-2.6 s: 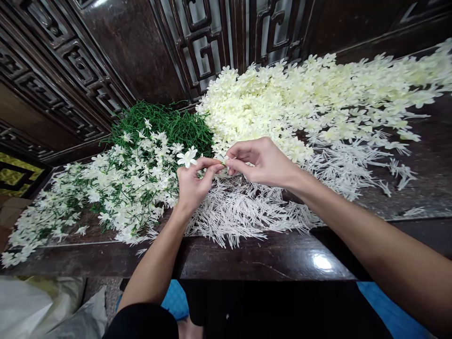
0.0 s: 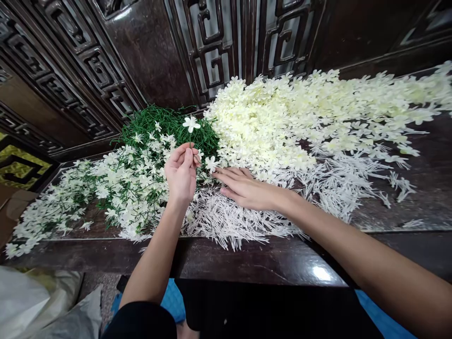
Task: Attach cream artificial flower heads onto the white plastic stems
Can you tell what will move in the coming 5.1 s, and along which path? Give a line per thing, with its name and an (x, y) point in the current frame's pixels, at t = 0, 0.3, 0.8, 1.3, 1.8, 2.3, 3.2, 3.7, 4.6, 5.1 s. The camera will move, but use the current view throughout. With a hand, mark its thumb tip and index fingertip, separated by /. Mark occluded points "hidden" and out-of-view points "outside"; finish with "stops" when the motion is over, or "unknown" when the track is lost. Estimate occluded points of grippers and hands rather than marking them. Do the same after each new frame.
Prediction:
green sprig with white flowers: (195, 149) (196, 148) (201, 151) (213, 154) (220, 164) (220, 160) (216, 171) (219, 154) (222, 152) (176, 139)
left hand: (193, 148)/(193, 144) (192, 149)/(192, 145) (194, 149)/(195, 145) (207, 152)/(205, 142) (222, 163)/(225, 163) (220, 161)/(225, 162) (215, 163)/(217, 148) (216, 164)/(215, 151) (227, 164)/(221, 148) (184, 147)/(176, 149)
right hand: (218, 194)/(207, 178) (217, 191)/(209, 176) (221, 172)/(218, 152) (231, 162)/(228, 156) (231, 166)/(225, 165) (226, 164)/(225, 163) (223, 189)/(220, 191) (238, 154)/(229, 150) (234, 151)/(230, 142) (235, 168)/(232, 169)

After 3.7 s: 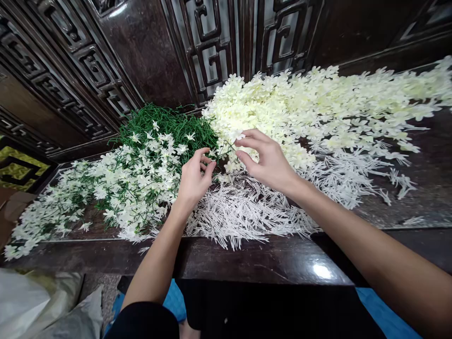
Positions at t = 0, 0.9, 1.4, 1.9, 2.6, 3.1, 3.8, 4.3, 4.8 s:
green sprig with white flowers: (218, 153) (220, 151) (174, 139) hidden hidden hidden hidden hidden hidden
green sprig with white flowers: hidden hidden (225, 171) (226, 165) (229, 153) (222, 166) (214, 165) (224, 162) (226, 170)
left hand: (215, 163)/(213, 150) (225, 163)/(219, 147) (182, 146)/(174, 148) (182, 152)/(183, 144) (224, 163)/(225, 151) (225, 163)/(220, 153) (201, 154)/(197, 144) (219, 159)/(220, 150) (232, 169)/(231, 163)
right hand: (236, 153)/(228, 149) (233, 150)/(228, 141) (234, 167)/(231, 168) unknown

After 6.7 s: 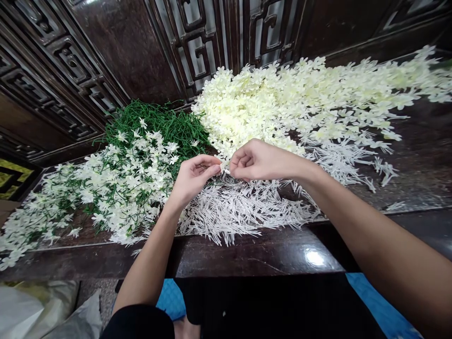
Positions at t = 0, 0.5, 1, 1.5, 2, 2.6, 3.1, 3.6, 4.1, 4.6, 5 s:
green sprig with white flowers: (218, 170) (218, 168) (217, 166) (217, 166) (221, 161) (218, 160) (219, 162) (220, 163) (219, 161) (218, 162) (219, 165)
small white plastic stem piece: (228, 170) (224, 166) (222, 163) (220, 162) hidden hidden hidden hidden hidden hidden hidden
left hand: (223, 168)/(223, 164) (223, 167)/(222, 164) (222, 166)/(220, 161) (220, 165)/(219, 162) (218, 161)/(205, 140) (214, 159)/(219, 161) (218, 163)/(218, 164) (218, 163)/(221, 164) (218, 164)/(220, 163) (216, 166)/(220, 164) (217, 168)/(222, 167)
right hand: (233, 179)/(236, 182) (223, 172)/(228, 173) (218, 169)/(226, 172) (219, 173)/(216, 157) (223, 155)/(229, 155) (222, 155)/(226, 156) (223, 158)/(226, 159) (225, 163)/(224, 165) (226, 161)/(221, 164) (227, 164)/(220, 168) (227, 165)/(223, 170)

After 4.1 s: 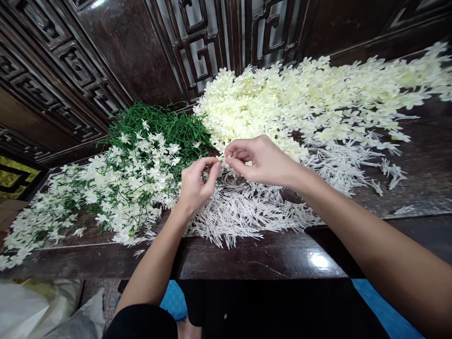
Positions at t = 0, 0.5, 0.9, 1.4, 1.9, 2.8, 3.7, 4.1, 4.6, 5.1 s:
left hand: (219, 166)/(222, 165) (217, 168)/(222, 166) (218, 170)/(224, 168) (217, 169)/(222, 168) (216, 169)/(222, 168) (213, 162)/(217, 160) (211, 160)/(215, 154) (224, 169)/(224, 163) (219, 164)/(210, 162) (221, 169)/(214, 163)
right hand: (228, 163)/(223, 166) (229, 166)/(222, 170) (229, 167)/(225, 172) (227, 168)/(222, 173) (228, 167)/(223, 173) (227, 155)/(226, 155) (235, 168)/(227, 170) (222, 170)/(226, 164) (230, 199)/(229, 194) (228, 182)/(227, 176)

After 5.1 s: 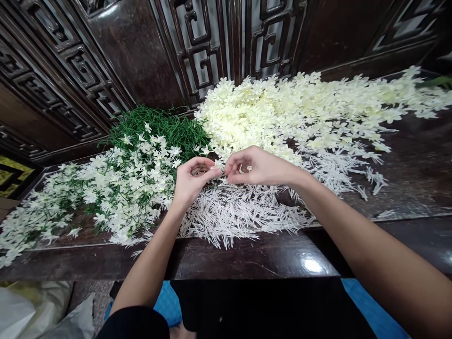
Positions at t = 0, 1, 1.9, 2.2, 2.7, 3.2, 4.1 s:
small white plastic stem piece: (225, 176) (225, 167) (222, 166) (221, 166) (220, 165) hidden hidden
left hand: (221, 172)/(214, 166) (220, 169)/(220, 166) (220, 168)/(219, 166) (221, 170)/(220, 165) (219, 167)/(218, 164) (210, 158)/(214, 156) (213, 161)/(213, 153)
right hand: (227, 184)/(226, 179) (227, 170)/(228, 167) (224, 169)/(225, 165) (224, 168)/(225, 165) (220, 167)/(225, 162) (219, 166)/(223, 167) (218, 171)/(221, 170)

